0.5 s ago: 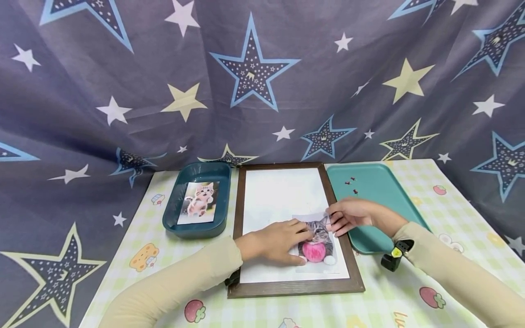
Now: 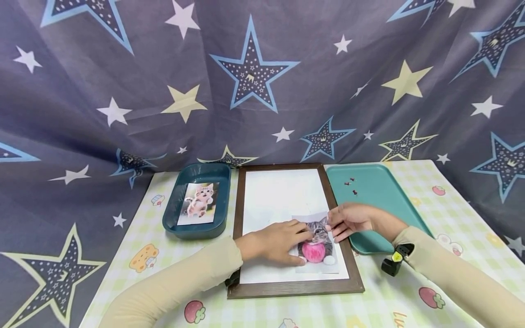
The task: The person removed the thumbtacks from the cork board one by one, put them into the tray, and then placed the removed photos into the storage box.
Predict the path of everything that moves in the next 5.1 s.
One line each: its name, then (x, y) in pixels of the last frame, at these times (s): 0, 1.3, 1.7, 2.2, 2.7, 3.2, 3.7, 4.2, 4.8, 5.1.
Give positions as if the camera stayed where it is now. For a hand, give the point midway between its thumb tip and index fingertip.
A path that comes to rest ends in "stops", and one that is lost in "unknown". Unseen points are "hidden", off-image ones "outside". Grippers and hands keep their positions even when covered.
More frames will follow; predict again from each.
photo of gray tabby cat with pink heart: (315, 241) (311, 241) (308, 240) (309, 239) (308, 238) (304, 236) (298, 229) (290, 215) (278, 189) (266, 180)
left hand: (303, 248) (279, 216) (233, 179) (176, 170) (166, 184) stops
right hand: (320, 222) (315, 221) (312, 219) (313, 218) (313, 217) (310, 213) (307, 206) (299, 193) (286, 174) (275, 166)

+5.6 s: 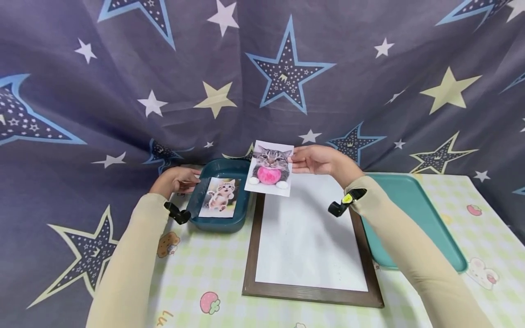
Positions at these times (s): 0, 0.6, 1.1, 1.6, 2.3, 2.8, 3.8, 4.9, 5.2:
photo of gray tabby cat with pink heart: (270, 168) (254, 163) (244, 167) (234, 171) (229, 184) (225, 187) (225, 192) (220, 194) (219, 194)
right hand: (282, 156) (267, 151) (256, 154) (246, 159) (238, 169) (234, 174) (232, 179) (230, 181) (228, 180)

